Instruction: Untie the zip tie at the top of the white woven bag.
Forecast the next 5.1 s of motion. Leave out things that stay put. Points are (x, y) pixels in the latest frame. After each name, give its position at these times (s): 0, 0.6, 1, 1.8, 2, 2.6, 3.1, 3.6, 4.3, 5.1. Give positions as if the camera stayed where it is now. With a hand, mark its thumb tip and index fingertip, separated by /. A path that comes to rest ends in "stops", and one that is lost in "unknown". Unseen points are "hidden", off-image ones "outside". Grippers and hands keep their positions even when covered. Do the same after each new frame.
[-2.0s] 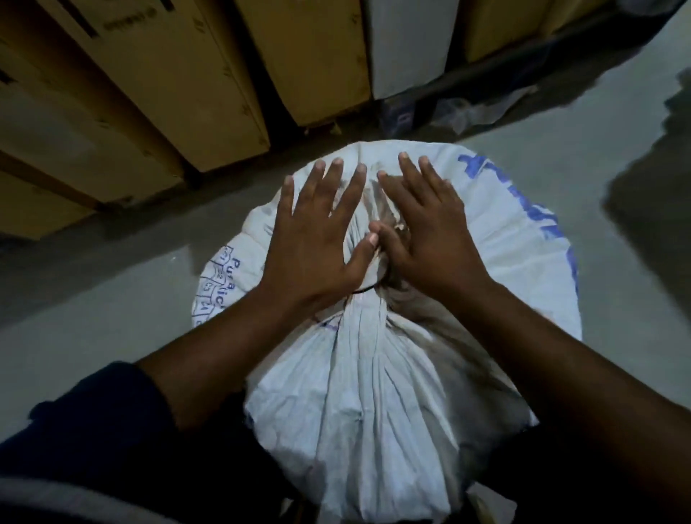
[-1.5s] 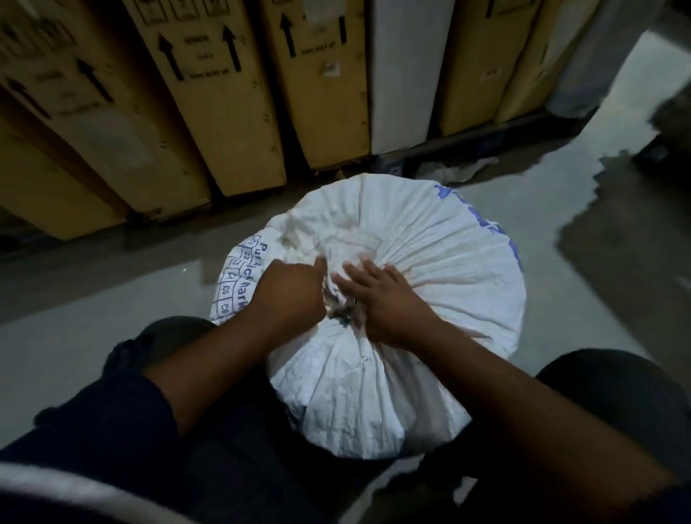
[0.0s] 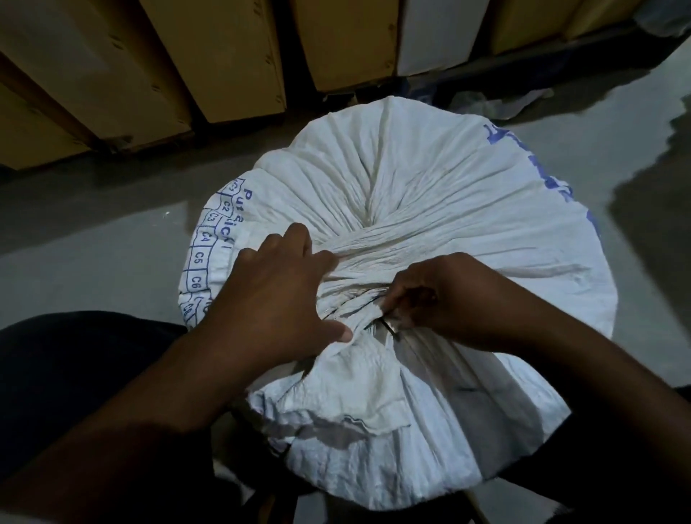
black zip tie: (387, 325) (375, 321) (386, 287) (400, 279) (389, 280) (417, 262) (420, 266) (394, 238) (402, 304) hidden
left hand: (360, 333)/(343, 253) (386, 333)/(376, 234) (328, 351)/(349, 277) (355, 353)/(371, 307) (343, 262)/(357, 226) (431, 302)/(366, 285) (410, 300)/(397, 305) (347, 248)/(358, 249) (394, 323)/(370, 206) unknown
right hand: (410, 317)/(385, 311) (384, 329)/(374, 318) (388, 311)/(393, 309) (400, 263)/(403, 271) (415, 250)/(416, 253) (426, 247)/(429, 249) (429, 234)/(425, 231) (423, 234)/(425, 234) (452, 277)/(459, 281) outside

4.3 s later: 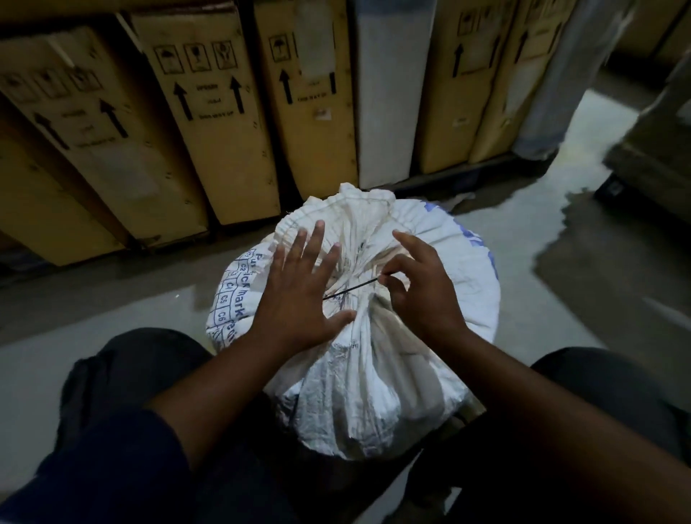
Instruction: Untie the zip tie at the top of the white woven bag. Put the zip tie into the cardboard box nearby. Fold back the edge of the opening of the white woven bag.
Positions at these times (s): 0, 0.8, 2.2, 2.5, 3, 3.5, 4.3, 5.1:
black zip tie: (355, 287) (433, 241) hidden hidden hidden hidden hidden hidden
left hand: (355, 311)/(336, 245) (391, 276)/(352, 155) unknown
right hand: (386, 281)/(388, 280) (469, 236)/(461, 231) unknown

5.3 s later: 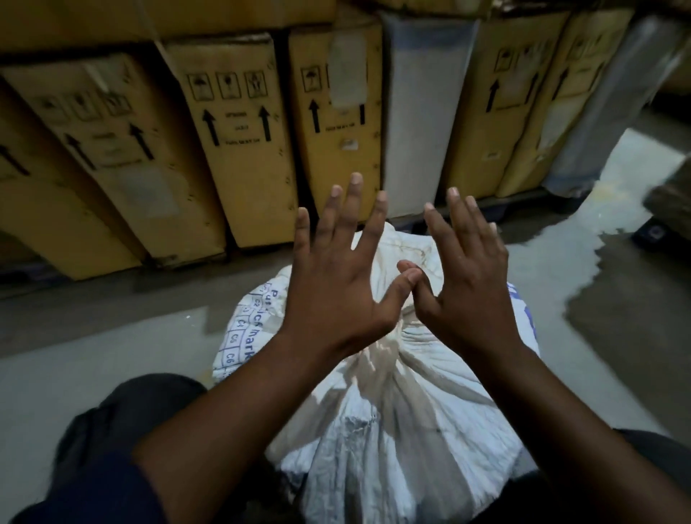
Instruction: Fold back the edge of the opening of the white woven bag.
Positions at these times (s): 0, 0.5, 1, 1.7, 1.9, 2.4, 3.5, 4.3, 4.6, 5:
white woven bag: (378, 389) (378, 389) (378, 389) (379, 354) (378, 356) (379, 352) (382, 381) (385, 380) stops
left hand: (409, 268)/(380, 191) (435, 241)/(394, 133) (389, 354)/(375, 289) (342, 258)/(330, 301) (362, 274)/(347, 291) (383, 310)/(388, 266) (366, 387)/(369, 373) (372, 320)/(300, 293) (310, 301)/(299, 289) (314, 296)/(297, 240)
right hand: (411, 261)/(432, 207) (443, 239)/(480, 161) (395, 291)/(422, 254) (406, 327)/(404, 316) (370, 377)/(360, 361) (447, 249)/(444, 281) (399, 395)/(378, 363) (386, 333)/(434, 290) (443, 322)/(438, 321) (445, 300)/(440, 279)

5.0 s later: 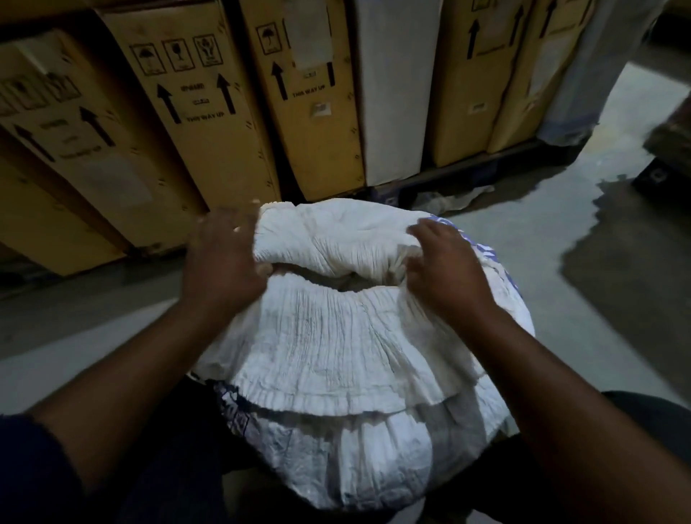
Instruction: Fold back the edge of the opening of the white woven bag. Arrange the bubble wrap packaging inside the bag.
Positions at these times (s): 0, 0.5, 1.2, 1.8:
white woven bag: (358, 351) (362, 366) (361, 356) (356, 346)
left hand: (277, 272)/(253, 214) (331, 384)/(326, 373) (294, 277)/(265, 276) (273, 310)/(250, 310)
right hand: (411, 264)/(408, 242) (390, 373)/(371, 364) (398, 252)/(404, 252) (373, 266)/(376, 268)

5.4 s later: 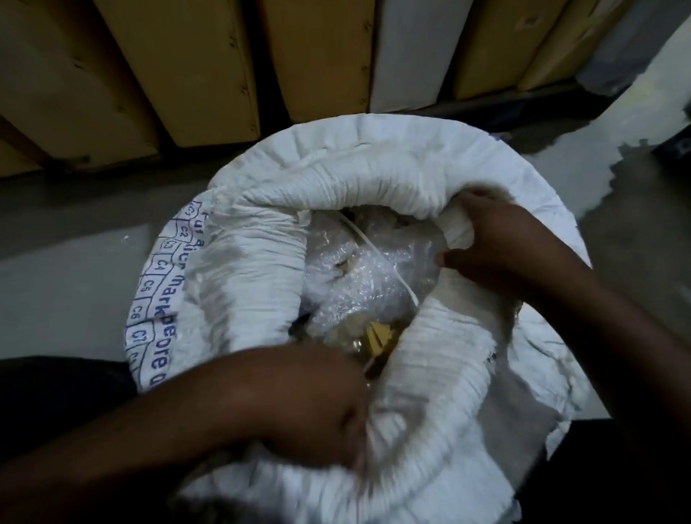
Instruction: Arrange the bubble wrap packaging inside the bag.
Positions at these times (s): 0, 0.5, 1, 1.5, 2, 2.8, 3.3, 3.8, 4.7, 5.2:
white woven bag: (362, 319) (372, 329) (369, 329) (365, 331) (364, 316) (368, 332) (381, 378) (382, 337) (395, 317) hidden
left hand: (345, 426)/(333, 425) (275, 225)/(250, 169) (325, 350)/(315, 245) (328, 276)/(333, 193) (264, 189)/(187, 88) (326, 301)/(315, 153) (314, 473)/(347, 351) (320, 240)/(261, 184) (254, 229)/(257, 149) unknown
right hand: (436, 262)/(449, 201) (460, 355)/(446, 362) (442, 266)/(443, 192) (374, 274)/(377, 198) (446, 247)/(482, 147) (427, 305)/(411, 251) (419, 436)/(405, 429) (451, 202)/(447, 215) (505, 186)/(510, 156) unknown

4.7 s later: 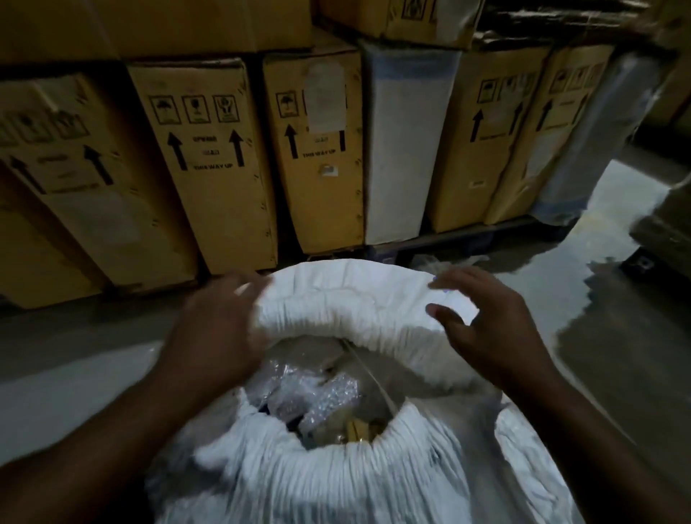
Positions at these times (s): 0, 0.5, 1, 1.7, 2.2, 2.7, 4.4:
white woven bag: (362, 411) hidden hidden (317, 399) hidden hidden (345, 418)

